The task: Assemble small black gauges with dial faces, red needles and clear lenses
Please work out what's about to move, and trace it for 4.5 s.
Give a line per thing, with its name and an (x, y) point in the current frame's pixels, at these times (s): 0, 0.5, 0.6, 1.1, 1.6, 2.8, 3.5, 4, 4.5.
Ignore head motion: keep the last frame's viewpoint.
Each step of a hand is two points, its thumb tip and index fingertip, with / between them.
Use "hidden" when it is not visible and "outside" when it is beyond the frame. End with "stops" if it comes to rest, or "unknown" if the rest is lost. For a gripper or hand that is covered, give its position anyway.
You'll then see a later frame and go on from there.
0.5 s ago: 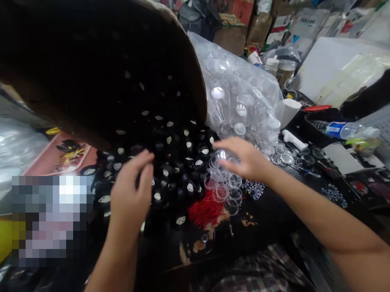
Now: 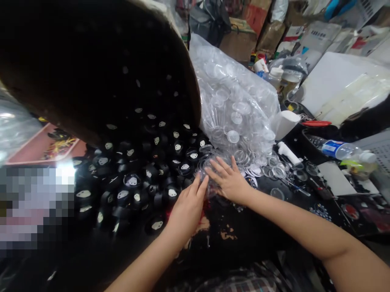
black round gauge housing: hidden hidden hidden hidden (159, 228) (180, 197) (192, 224) (198, 223) (222, 227)
black printed dial face: hidden hidden hidden hidden (242, 209) (242, 209) (249, 212) (245, 208) (239, 227)
left hand: (201, 195)/(208, 177) (214, 186)/(213, 172) (223, 197)/(222, 183) (222, 189)/(223, 177) (160, 233)/(148, 222) (192, 204)/(175, 189) (183, 224)/(196, 217) (188, 225)/(202, 216) (218, 228)/(221, 216)
right hand: (211, 190)/(205, 169) (249, 182)/(241, 177) (248, 197)/(240, 185) (238, 219)/(230, 196) (258, 214)/(249, 208) (253, 218)/(246, 209) (248, 211)/(246, 205) (243, 211)/(240, 204) (242, 222)/(235, 219)

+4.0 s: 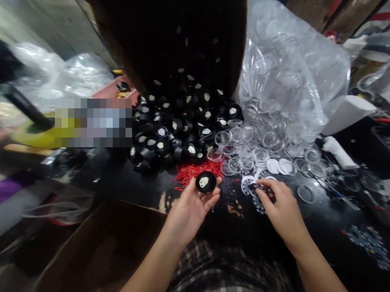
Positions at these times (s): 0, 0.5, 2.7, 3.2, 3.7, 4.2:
black round gauge housing: (205, 182) (228, 194) hidden (215, 199) (197, 187) (214, 191)
black printed dial face: (258, 188) (248, 199) hidden (219, 200) (199, 187) (216, 192)
left hand: (195, 180)/(210, 177) (224, 191)/(230, 184) unknown
right hand: (256, 189)/(253, 183) (253, 194)/(245, 189) (242, 183)/(237, 181) (238, 202)/(230, 199) (239, 182)/(236, 182) (230, 191)/(231, 193)

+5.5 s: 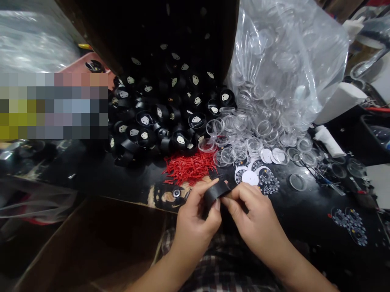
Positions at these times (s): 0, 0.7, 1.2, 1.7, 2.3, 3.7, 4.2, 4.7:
black round gauge housing: (216, 192) (214, 183) (218, 189) (216, 183) (222, 194) hidden hidden hidden
red gauge needle: (221, 199) (219, 192) (219, 189) (216, 182) hidden hidden hidden hidden
clear round lens: hidden hidden (240, 147) (227, 158) (228, 193) hidden hidden hidden
black printed dial face: hidden hidden hidden hidden hidden hidden (253, 186) (221, 193)
left hand: (218, 198)/(219, 184) (215, 186)/(216, 177) (215, 183)/(218, 177) (205, 176)/(217, 175) (228, 201)/(229, 183) unknown
right hand: (225, 196)/(230, 210) (224, 186)/(222, 192) (237, 146)/(240, 144) (237, 167)/(231, 159) (229, 172)/(228, 192) (242, 198)/(242, 190) (251, 187)/(247, 180) (225, 196)/(219, 182)

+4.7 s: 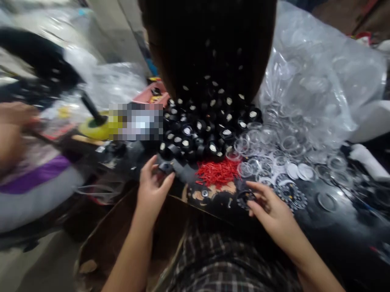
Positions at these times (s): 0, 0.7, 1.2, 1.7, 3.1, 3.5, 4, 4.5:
black round gauge housing: (165, 168) (238, 204) (236, 203) (244, 201) (213, 180) (225, 191) (226, 192) (235, 189)
black printed dial face: (246, 199) (250, 199) (253, 202) (249, 204) (214, 180) (226, 190) (228, 193) (237, 192)
left hand: (178, 176)/(164, 161) (230, 189)/(240, 189) (230, 193)/(233, 189) (235, 193)/(242, 190) (215, 179)/(214, 172) (223, 189)/(226, 184) (225, 190)/(225, 180) (238, 195)/(237, 187)
right hand: (250, 202)/(245, 189) (252, 193)/(248, 182) (256, 200)/(250, 189) (259, 200)/(249, 189) (230, 184)/(231, 185) (241, 191)/(240, 193) (245, 193)/(246, 198) (244, 196)/(243, 201)

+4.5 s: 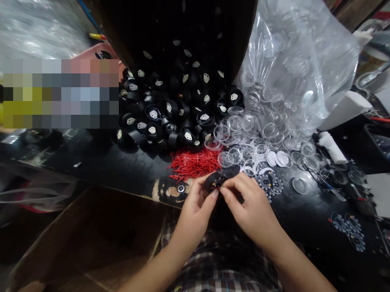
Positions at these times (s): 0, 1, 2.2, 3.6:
black round gauge housing: (214, 182) (215, 186) (224, 186) (225, 197)
black printed dial face: (216, 184) hidden (224, 187) hidden
clear round lens: hidden hidden (262, 158) (231, 195)
left hand: (218, 188)/(216, 178) (217, 192)/(215, 176) (214, 183)/(226, 182) (228, 205)/(229, 187)
right hand: (224, 188)/(223, 194) (224, 190)/(221, 192) (265, 165)/(262, 154) (232, 174)/(232, 195)

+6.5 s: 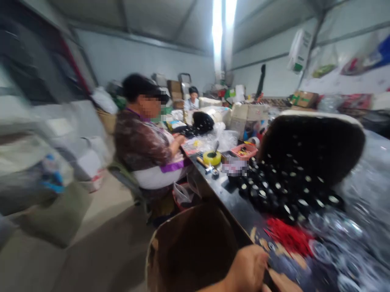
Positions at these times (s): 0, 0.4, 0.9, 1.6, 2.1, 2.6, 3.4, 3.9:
black round gauge housing: hidden hidden (251, 190) (284, 260) (306, 274) (314, 278) (309, 263) (313, 269)
black printed dial face: hidden hidden hidden hidden outside (348, 285) (318, 267) (317, 272)
left hand: (266, 252)/(266, 270) (233, 233)/(231, 247) (252, 194)/(253, 184) (290, 256)/(283, 249) (302, 258)/(304, 265) (302, 256)/(315, 267) (307, 261)/(307, 255) (313, 271)/(311, 259)
right hand: (256, 270)/(255, 279) (257, 264)/(265, 280) (274, 263)/(278, 283) (325, 291)/(316, 269) outside (361, 283)/(354, 281) (330, 267)/(327, 264) (325, 266)/(331, 276)

